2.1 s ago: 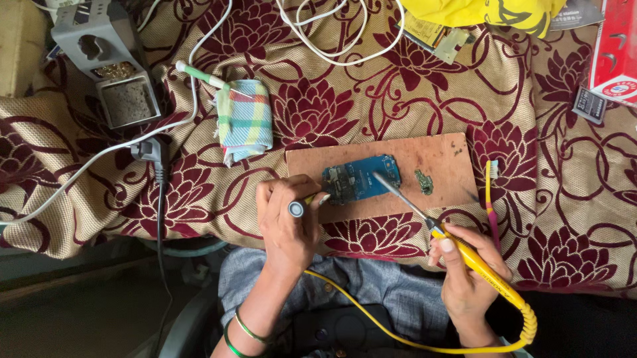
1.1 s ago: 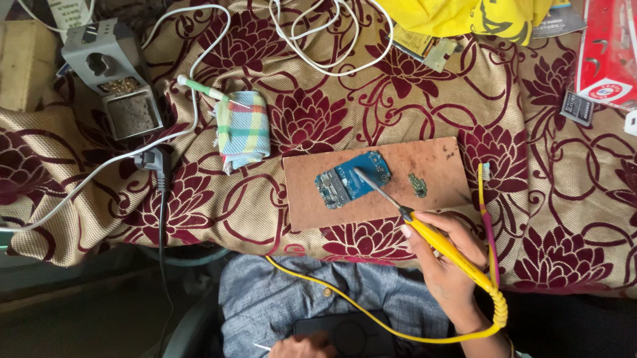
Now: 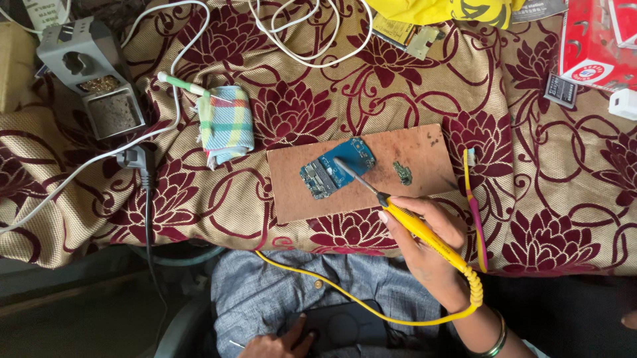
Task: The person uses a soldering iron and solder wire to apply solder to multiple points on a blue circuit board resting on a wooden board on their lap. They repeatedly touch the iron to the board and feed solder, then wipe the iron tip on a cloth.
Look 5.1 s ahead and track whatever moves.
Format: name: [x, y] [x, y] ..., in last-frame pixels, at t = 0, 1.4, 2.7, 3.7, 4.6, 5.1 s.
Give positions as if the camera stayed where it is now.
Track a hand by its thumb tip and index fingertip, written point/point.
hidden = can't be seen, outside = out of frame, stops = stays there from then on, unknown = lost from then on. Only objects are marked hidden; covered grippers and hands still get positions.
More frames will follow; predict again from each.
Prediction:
yellow soldering iron: [412, 224] [394, 107] [421, 158] [448, 235] [454, 239] [431, 248]
black and yellow precision screwdriver: [246, 349] [391, 330] hidden [265, 217] [274, 214] [288, 200]
black smartphone: [338, 325] [465, 324] [574, 206] stops
left hand: [295, 347]/[310, 332] [421, 336]/[409, 330] [512, 354]/[507, 336] [274, 216]/[264, 205] [276, 206]/[270, 203] [291, 196]/[286, 191]
right hand: [387, 213]/[395, 200] [359, 104]/[370, 86] [391, 157]/[400, 138] [423, 221]/[435, 208] [432, 224]/[447, 213] [406, 232]/[417, 220]

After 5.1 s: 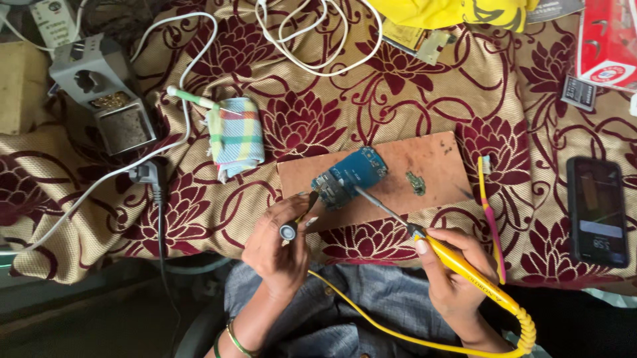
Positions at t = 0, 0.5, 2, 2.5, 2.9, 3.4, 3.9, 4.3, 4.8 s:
yellow soldering iron: [450, 261] [448, 262] [444, 239] [464, 211] [456, 230] [446, 246] [447, 236] [448, 236] [445, 245]
black and yellow precision screwdriver: [301, 215] [303, 218] [309, 224] [303, 222] [304, 223] [303, 224] [302, 224] [302, 225] [312, 232]
blue circuit board: [349, 176] [351, 178] [337, 180] stops
left hand: [303, 210]/[299, 206] [308, 211]/[300, 207] [318, 215]/[310, 213] [311, 212]/[305, 211] [313, 213]/[303, 212] [313, 215]/[302, 214] [314, 214]/[302, 214] [313, 215]/[301, 216] [318, 228]/[314, 222]
right hand: [423, 243]/[434, 231] [421, 244]/[431, 230] [416, 224]/[421, 212] [440, 200]/[441, 199] [432, 229]/[434, 212] [419, 238]/[429, 219] [423, 230]/[428, 213] [428, 222]/[431, 211] [421, 232]/[438, 221]

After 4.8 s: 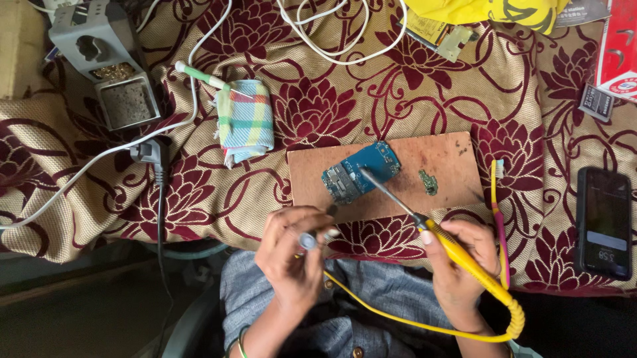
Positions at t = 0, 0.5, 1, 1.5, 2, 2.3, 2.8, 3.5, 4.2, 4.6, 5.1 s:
yellow soldering iron: [453, 249] [426, 259] [389, 288] [360, 288] [352, 293] [348, 297] [338, 301] [320, 281] [378, 297] [406, 305] [505, 295]
black and yellow precision screwdriver: [320, 227] [370, 265] [371, 257] [380, 265] [377, 268] [375, 271] [437, 276] [425, 245] [383, 259] [403, 268] [324, 242]
left hand: [327, 224]/[324, 217] [370, 274]/[355, 270] [396, 287]/[390, 259] [377, 286]/[372, 266] [392, 309]/[365, 275] [370, 326]/[363, 283] [349, 338]/[354, 276] [344, 287]/[336, 242] [390, 303]/[399, 277] [397, 313]/[432, 284] [325, 250]/[327, 242]
right hand: [429, 234]/[447, 224] [409, 248]/[441, 241] [390, 296]/[406, 281] [419, 290]/[435, 284] [399, 278]/[414, 275] [398, 288]/[399, 277] [434, 294]/[447, 281] [431, 256]/[438, 247] [388, 322]/[409, 288] [395, 320]/[384, 318] [496, 287]/[526, 285]

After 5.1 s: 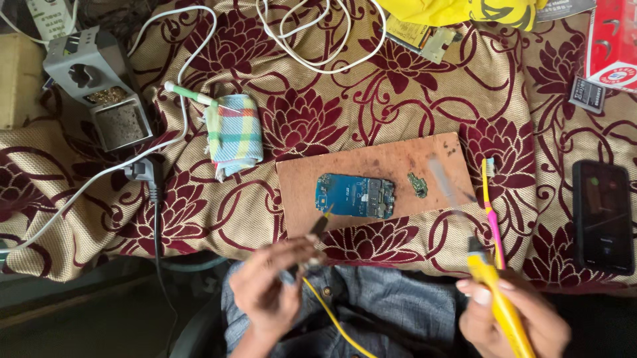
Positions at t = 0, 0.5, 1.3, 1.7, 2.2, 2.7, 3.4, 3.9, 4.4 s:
yellow soldering iron: [495, 293] [463, 277] [463, 275] [472, 266] [476, 265] [467, 256] [471, 252] [519, 246] [518, 239]
black and yellow precision screwdriver: [307, 249] [309, 209] [316, 206] [315, 208] [314, 211] [314, 211] [315, 211] [309, 213] [310, 213]
left hand: [308, 256]/[310, 248] [311, 206]/[310, 200] [315, 207]/[320, 202] [311, 210]/[317, 203] [314, 209]/[317, 204] [315, 210]/[316, 207] [316, 210]/[317, 206] [315, 205]/[313, 203] [315, 203]/[313, 203]
right hand: [486, 286]/[516, 282] [459, 268]/[458, 248] [453, 260]/[455, 240] [448, 264]/[455, 236] [454, 251]/[466, 238] [445, 241]/[457, 227] [448, 236]/[461, 225] [510, 230]/[515, 224] [507, 222]/[513, 210]

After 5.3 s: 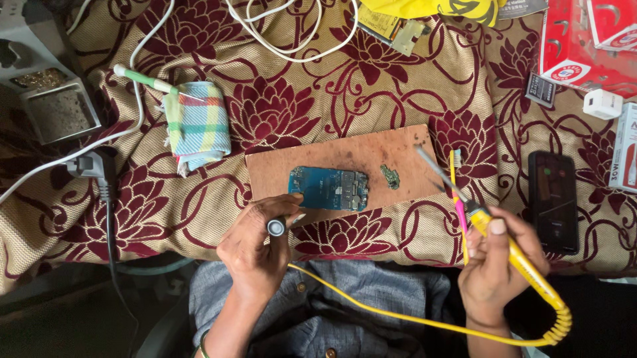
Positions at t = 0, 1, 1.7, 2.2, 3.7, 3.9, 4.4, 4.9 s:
yellow soldering iron: [500, 242] [430, 251] [437, 227] [442, 248] [425, 241] [432, 237] [473, 228] [450, 229]
black and yellow precision screwdriver: [285, 217] [288, 217] [288, 218] [295, 219] stops
left hand: [289, 208]/[289, 205] [290, 211]/[292, 207] [290, 214]/[292, 208] [287, 226]/[297, 212] [295, 239]/[302, 218] [297, 237]/[305, 220] [292, 235]/[297, 216] [298, 230]/[302, 215]
right hand: [494, 222]/[488, 213] [406, 240]/[414, 222] [413, 222]/[420, 205] [427, 239]/[426, 221] [399, 226]/[405, 206] [410, 224]/[416, 207] [445, 218]/[451, 196] [426, 221]/[433, 202]

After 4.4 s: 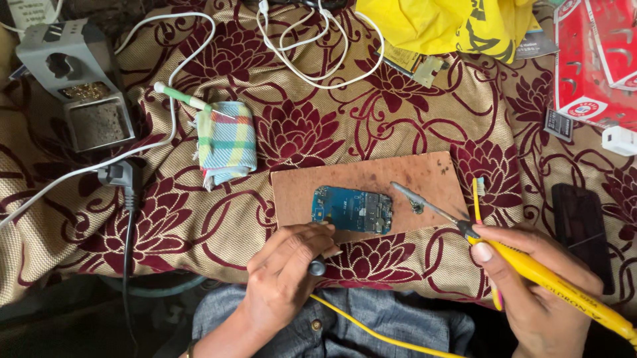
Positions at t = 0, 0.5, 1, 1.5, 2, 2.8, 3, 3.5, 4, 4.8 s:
yellow soldering iron: [513, 260] [486, 260] [487, 254] [486, 253] [487, 252] [490, 242] [486, 247] [485, 251] [477, 253] [485, 243]
right hand: [481, 248]/[486, 225] [459, 251]/[467, 231] [460, 242]/[467, 226] [457, 239]/[463, 225] [457, 244]/[459, 226] [455, 238]/[461, 217] [449, 248]/[452, 223] [453, 238]/[453, 224] [448, 246]/[458, 221] [456, 235]/[461, 222]

